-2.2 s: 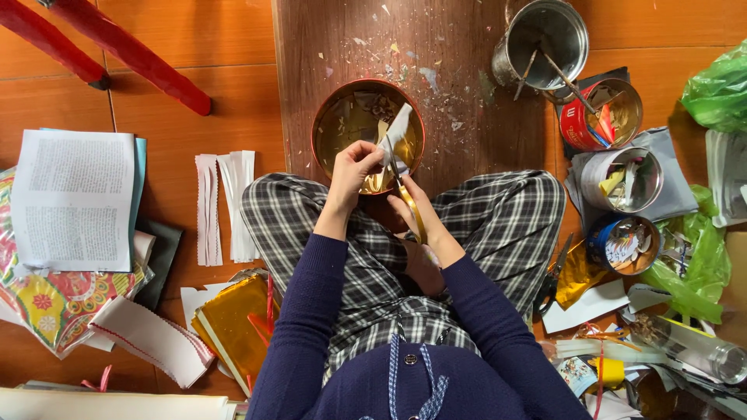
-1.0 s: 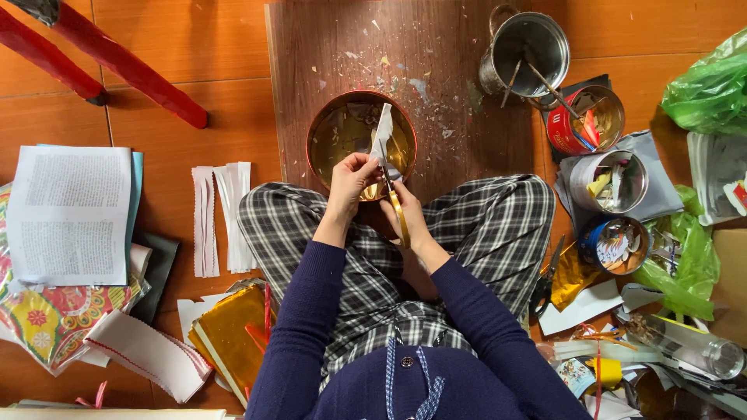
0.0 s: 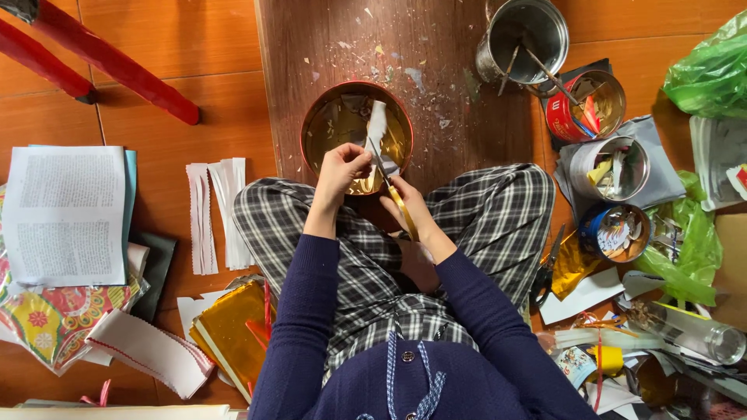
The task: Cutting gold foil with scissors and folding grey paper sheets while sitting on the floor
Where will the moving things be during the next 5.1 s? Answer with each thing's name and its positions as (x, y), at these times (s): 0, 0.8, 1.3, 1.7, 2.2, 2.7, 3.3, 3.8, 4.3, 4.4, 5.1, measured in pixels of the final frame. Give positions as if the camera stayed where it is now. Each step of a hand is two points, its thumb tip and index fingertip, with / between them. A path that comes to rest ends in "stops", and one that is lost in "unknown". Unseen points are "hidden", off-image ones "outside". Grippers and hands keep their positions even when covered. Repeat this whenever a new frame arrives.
white-backed gold foil piece: (376, 129) (367, 127) (370, 128) (372, 128) (372, 126) (357, 121) (369, 129) stops
right hand: (379, 196)/(380, 185) (375, 194)/(378, 183) (381, 196)/(381, 184) (379, 192)/(377, 182) (380, 192)/(381, 181) (376, 195)/(378, 182) (384, 197)/(382, 172) (381, 194)/(379, 181) (378, 195)/(380, 178) (378, 194)/(383, 177) (380, 189)/(382, 166)

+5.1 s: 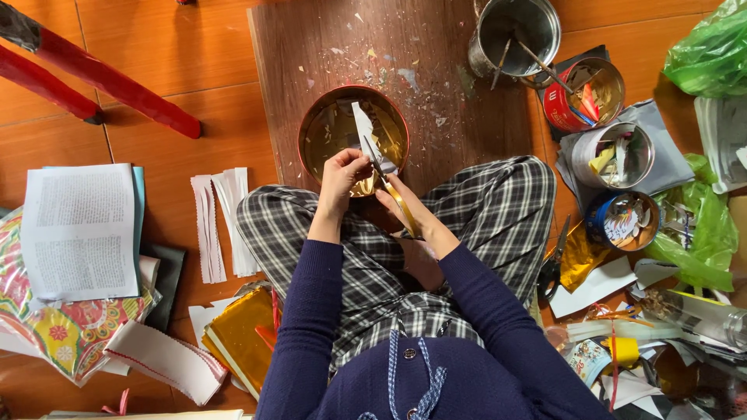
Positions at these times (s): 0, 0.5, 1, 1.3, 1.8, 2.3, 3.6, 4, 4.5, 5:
gold-handled scissors: (386, 184) (405, 170) (371, 144) (359, 153) (383, 145) (397, 160) (384, 163) (372, 182) (374, 181) (377, 180)
white-backed gold foil piece: (364, 127) (349, 122) (354, 133) (340, 140) (328, 140) (333, 142) (331, 139) (338, 140) (354, 148) (350, 146)
left hand: (370, 157)/(367, 158) (361, 148)/(358, 151) (362, 152)/(360, 146) (344, 144)/(346, 144) (320, 139)/(320, 144) (328, 139)/(327, 146) (325, 139)/(324, 146) (330, 140)/(330, 148) (350, 147)/(347, 154) (346, 143)/(344, 151)
right hand: (375, 190)/(377, 167) (390, 176)/(390, 168) (368, 150)/(366, 124) (369, 169)/(358, 140) (376, 151)/(382, 123) (378, 172)/(382, 150) (369, 173)/(369, 147) (361, 196)/(363, 174) (368, 194)/(366, 179) (364, 199)/(370, 175)

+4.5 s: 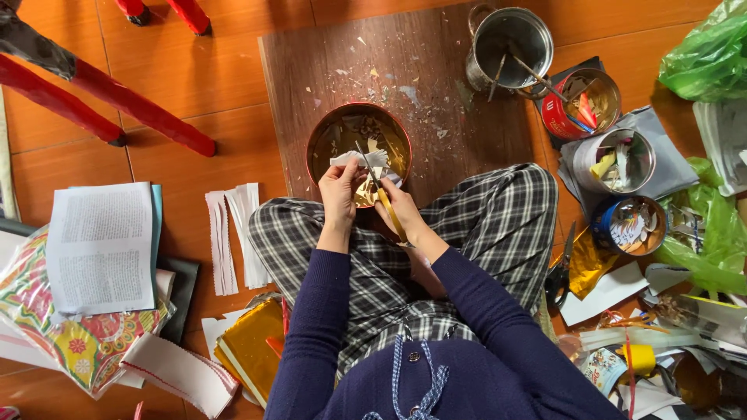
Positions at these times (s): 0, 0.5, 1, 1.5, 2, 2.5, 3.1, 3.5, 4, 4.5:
gold-handled scissors: (379, 189) (382, 188) (386, 190) (388, 190) (377, 188) (381, 190) (386, 189) (386, 190) (403, 193) (472, 134)
white-backed gold foil piece: (360, 159) (356, 157) (361, 161) (364, 157) (376, 164) (374, 164) (377, 168) (377, 168) (357, 157) (347, 153)
left hand: (355, 158)/(353, 165) (352, 153)/(350, 162) (357, 155)/(355, 162) (340, 150)/(339, 153) (354, 157)/(353, 162) (352, 155)/(352, 159) (357, 156)/(355, 161) (359, 155)/(357, 160) (336, 150)/(335, 153) (327, 152)/(325, 155)
right hand: (373, 202)/(372, 188) (370, 206)/(375, 184) (383, 206)/(375, 188) (377, 203)/(379, 183) (369, 201)/(369, 185) (370, 200)/(370, 189) (381, 202)/(377, 187) (383, 203)/(378, 188) (402, 207)/(398, 193) (468, 144)/(475, 129)

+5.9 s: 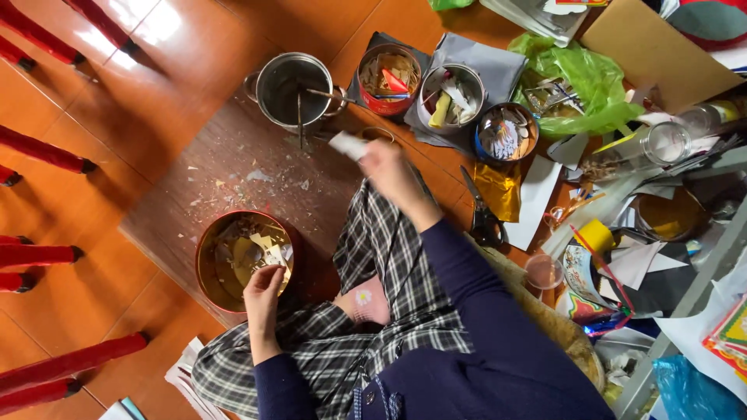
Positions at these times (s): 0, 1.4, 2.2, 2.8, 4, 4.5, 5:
white-backed gold foil piece: (349, 146) (460, 172) stops
large round red tin with gold interior: (246, 261) (328, 118) outside outside stops
bunch of grey paper scraps: hidden hidden hidden (466, 27) (466, 27) (466, 27) (459, 56)
left hand: (282, 270)/(279, 265) (375, 287)/(377, 264) (361, 245)/(363, 244) stops
right hand: (363, 163)/(361, 159) (381, 165)/(373, 175) (526, 49)/(529, 46) (523, 53)/(521, 52) (469, 123)/(468, 127) (467, 90)/(492, 83) (469, 92)/(471, 87)

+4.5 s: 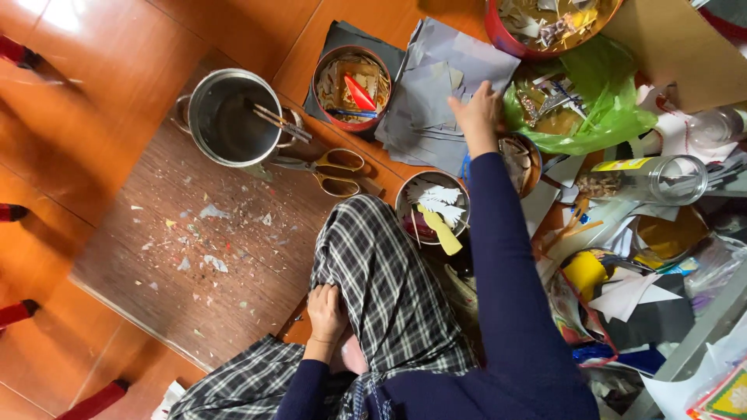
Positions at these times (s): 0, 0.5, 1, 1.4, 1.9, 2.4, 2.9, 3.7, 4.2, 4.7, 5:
bunch of grey paper scraps: (437, 91) (432, 93) (465, 106) (526, 159) (518, 250) stops
folded grey printed paper sheets: (453, 82) (453, 82) (453, 82) (453, 82) (453, 82) (448, 93) (443, 95) (486, 77) (152, 350) (207, 312) (195, 326)
left hand: (339, 294)/(339, 292) (338, 294)/(339, 292) (335, 293)/(336, 294) (339, 294)/(339, 292) (340, 293)/(339, 291) (333, 295)/(334, 294) (335, 295)/(335, 293) (345, 311)/(341, 313) (220, 347)/(215, 337) (217, 319)/(214, 319) (208, 333)/(221, 328)
right hand: (449, 98)/(480, 87) (452, 102)/(455, 95) (474, 121)/(477, 128) (540, 174)/(549, 173) (512, 204)/(527, 196) (500, 67)/(519, 57) (478, 73)/(489, 66) (554, 72)/(586, 41) (240, 301)/(249, 280) (269, 298)/(287, 292) (255, 305)/(251, 300)

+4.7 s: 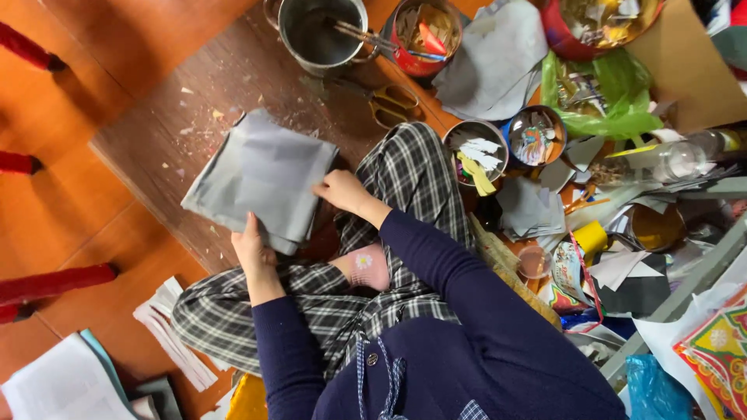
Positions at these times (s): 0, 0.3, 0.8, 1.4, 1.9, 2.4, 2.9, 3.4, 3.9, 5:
folded grey printed paper sheets: (261, 177) (261, 172) (258, 183) (252, 178) (248, 187) (245, 195) (234, 200) (227, 195) (260, 181) (275, 165)
left hand: (249, 206)/(243, 210) (250, 205)/(260, 207) (236, 212)/(259, 207) (186, 236)/(187, 232) (190, 238)/(184, 232) (198, 236)/(172, 228) (182, 235)/(175, 227) (211, 224)/(183, 212) (250, 210)/(224, 213) (352, 228)/(353, 217)
right hand: (311, 191)/(325, 195) (301, 189)/(302, 181) (304, 199)/(294, 190) (344, 115)/(342, 106) (336, 132)/(328, 114) (328, 160)/(311, 143) (240, 231)/(221, 225) (269, 231)/(255, 217) (463, 124)/(463, 115) (498, 111)/(498, 104)

